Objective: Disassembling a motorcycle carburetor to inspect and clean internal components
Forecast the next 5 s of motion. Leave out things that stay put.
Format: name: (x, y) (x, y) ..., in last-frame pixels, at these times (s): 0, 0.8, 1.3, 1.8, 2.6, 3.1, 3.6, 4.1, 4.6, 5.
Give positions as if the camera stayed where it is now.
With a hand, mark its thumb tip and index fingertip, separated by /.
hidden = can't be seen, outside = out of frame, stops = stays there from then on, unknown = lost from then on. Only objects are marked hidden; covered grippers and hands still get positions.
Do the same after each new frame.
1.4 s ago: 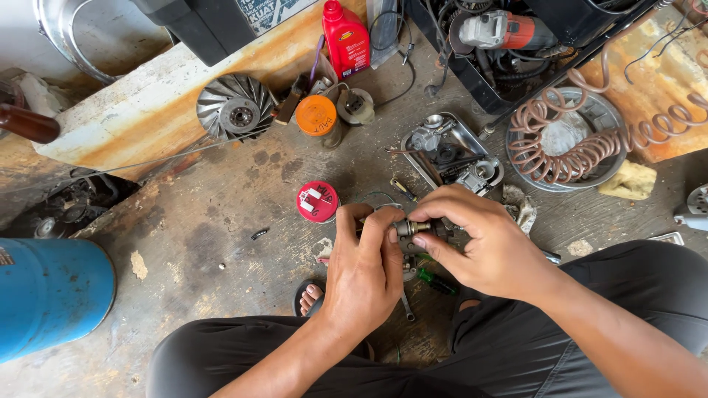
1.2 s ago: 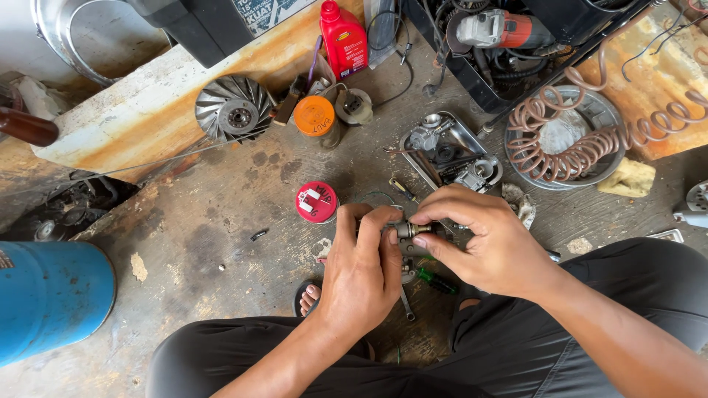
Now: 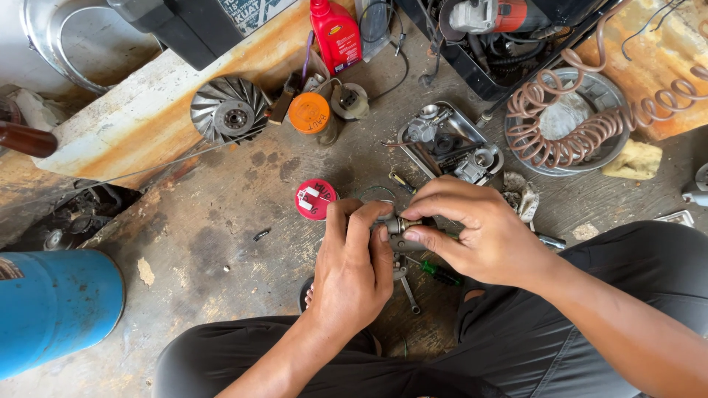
silver carburetor body: (387, 230) (385, 227) (385, 228) (386, 228) (383, 234) (384, 234) (383, 234) (379, 233) (389, 222) (403, 228)
small metal choke plunger: (407, 223) (403, 221) (406, 222) (403, 224) (405, 223) (404, 224) (402, 225) (397, 224) (384, 204) (376, 206)
left hand: (382, 231)/(384, 203) (380, 238)/(392, 210) (379, 234)/(385, 208) (381, 235)/(388, 213) (394, 247)/(382, 210) (390, 243)/(379, 211) (388, 245)/(377, 211) (385, 243)/(376, 205) (389, 228)/(364, 191) (380, 220)/(374, 213)
right hand: (412, 240)/(407, 220) (408, 227)/(409, 212) (409, 236)/(404, 217) (406, 233)/(409, 219) (408, 233)/(402, 221) (399, 223)/(401, 225) (404, 232)/(402, 222) (406, 225)/(403, 219) (413, 218)/(396, 183) (408, 210)/(398, 177)

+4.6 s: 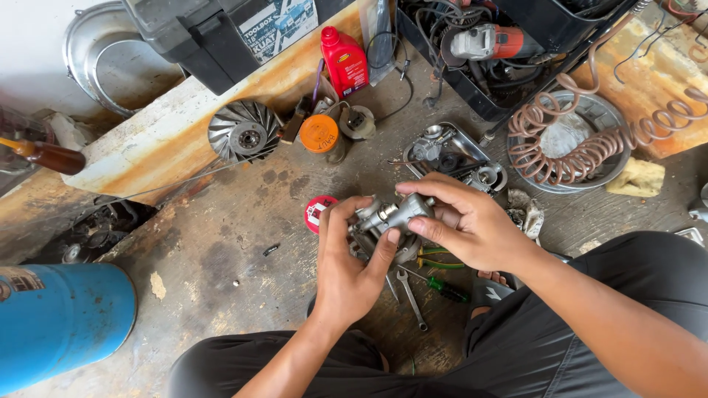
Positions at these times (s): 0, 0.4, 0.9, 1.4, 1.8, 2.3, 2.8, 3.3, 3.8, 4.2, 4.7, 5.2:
silver carburetor body: (393, 228) (406, 235) (408, 235) (404, 237) stops
small metal choke plunger: (388, 211) (381, 214) (383, 217) (379, 220) stops
left hand: (393, 234)/(370, 199) (385, 227)/(379, 220) (368, 223)/(386, 221) (365, 225)/(386, 216) (365, 228)/(383, 220) (375, 232)/(378, 226) (366, 230)/(380, 226) (367, 230)/(386, 225) (375, 230)/(379, 226) (375, 232)/(377, 225) (370, 231)/(376, 223) (375, 230)/(371, 227)
right hand: (416, 225)/(400, 192) (411, 218)/(402, 187) (408, 213)/(401, 194) (404, 215)/(397, 196) (401, 215)/(397, 197) (399, 214)/(395, 197) (396, 215)/(392, 198) stops

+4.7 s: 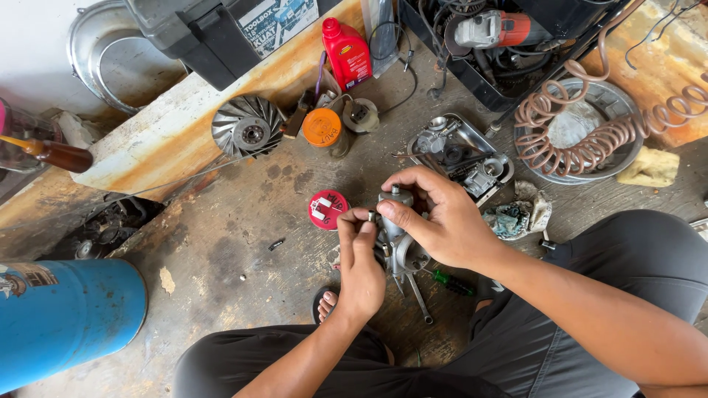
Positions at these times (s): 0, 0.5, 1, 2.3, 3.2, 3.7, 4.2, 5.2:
silver carburetor body: (397, 233) (400, 234) (400, 235) (370, 224) (375, 221) (378, 201) (362, 199) (336, 196)
steel combination wrench: (418, 295) (418, 295) (418, 295) (418, 295) (418, 295) (418, 295) (418, 295) (414, 201)
small metal choke plunger: (372, 217) (375, 215) (376, 216) (403, 224) (406, 221) (394, 207) (381, 194) (355, 190)
left hand: (369, 226)/(375, 218) (375, 225)/(371, 222) (373, 222)/(385, 221) (391, 236)/(379, 190) (394, 233)/(381, 188) (389, 219)/(365, 183) (380, 215)/(348, 184) (351, 210)/(322, 180)
right hand: (388, 208)/(386, 192) (389, 207)/(389, 190) (388, 208)/(389, 193) (399, 234)/(397, 221) (409, 231)/(403, 219) (458, 192)/(456, 189) (413, 293)/(424, 294) (430, 207)/(411, 202)

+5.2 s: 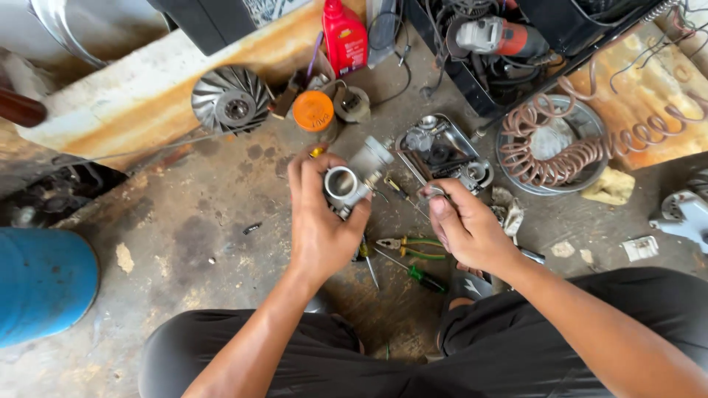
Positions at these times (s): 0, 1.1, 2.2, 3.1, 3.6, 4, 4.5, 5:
silver carburetor body: (352, 182) (396, 188) (407, 199) (402, 204) (402, 200) (394, 196) (346, 155) (342, 166)
steel combination wrench: (434, 193) (453, 213) (462, 212) (451, 212) (443, 210) (410, 208) (391, 207) hidden
small metal choke plunger: (373, 178) hidden (438, 211) (434, 212) (407, 185) (388, 165) (365, 142) (366, 152)
left hand: (365, 199)/(340, 165) (409, 226)/(382, 152) (432, 241)/(382, 179) (428, 232)/(381, 191) (425, 228)/(381, 207) (415, 225)/(373, 196) (349, 155)/(317, 144) (283, 162)/(303, 165)
right hand: (442, 200)/(422, 194) (454, 229)/(446, 200) (452, 226)/(440, 207) (451, 219)/(442, 207) (438, 214)/(436, 214) (431, 206)/(423, 201) (397, 215)/(390, 201) (392, 223)/(383, 208)

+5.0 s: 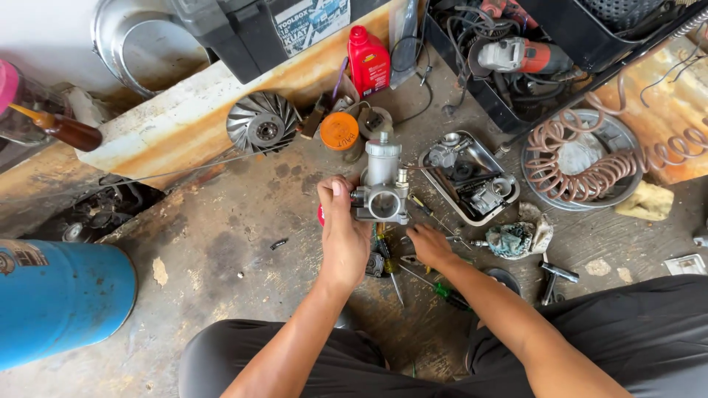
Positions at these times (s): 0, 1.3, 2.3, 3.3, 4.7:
silver carburetor body: (381, 190) (428, 226) (437, 222) (461, 232) (494, 210)
small metal choke plunger: (403, 177) (448, 219) hidden hidden (473, 177)
left hand: (328, 186)/(344, 188) (376, 212)/(395, 213) (388, 209)/(446, 258) (421, 219)/(450, 215) (397, 200)/(410, 218)
right hand: (417, 245)/(408, 230) (450, 265)/(463, 172) (462, 191)/(455, 211) (458, 242)/(456, 202) (516, 150)/(482, 146)

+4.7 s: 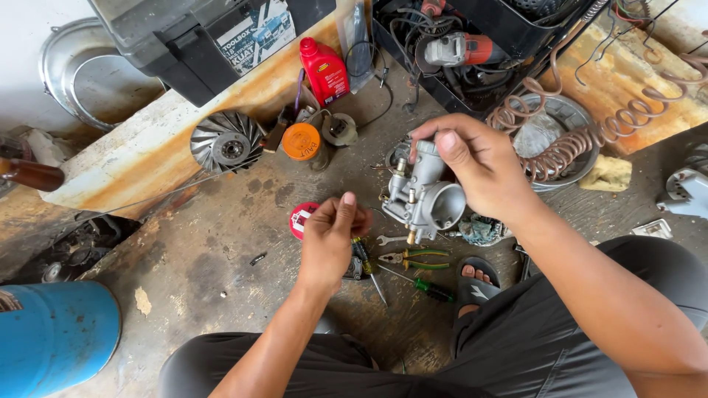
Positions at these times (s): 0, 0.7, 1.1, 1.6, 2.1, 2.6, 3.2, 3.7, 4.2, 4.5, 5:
silver carburetor body: (425, 196) (410, 202) (408, 198) (411, 194) (377, 207) (290, 211) (236, 210) (291, 211) (353, 197) (380, 189) (383, 185)
carburetor float bowl: (354, 269) hidden hidden hidden hidden (347, 268) (333, 254) (382, 227) (441, 218) (470, 211) (472, 209)
left hand: (347, 198)/(363, 214) (403, 240)/(390, 179) (406, 242)/(374, 167) (415, 248)/(377, 179) (389, 244)/(348, 186) (323, 237)/(265, 204) (279, 229)/(206, 204) (325, 233)/(271, 200) (383, 226)/(335, 183) (407, 220)/(361, 174) (411, 219)/(366, 171)
right hand: (433, 136)/(406, 136) (417, 149)/(400, 160) (421, 139)/(402, 150) (419, 150)/(409, 143) (399, 151)/(382, 165) (354, 283)/(348, 241) (352, 271)/(335, 229) (398, 234)/(403, 187) (436, 227)/(463, 180) (448, 230)/(482, 174) (445, 235)/(480, 175)

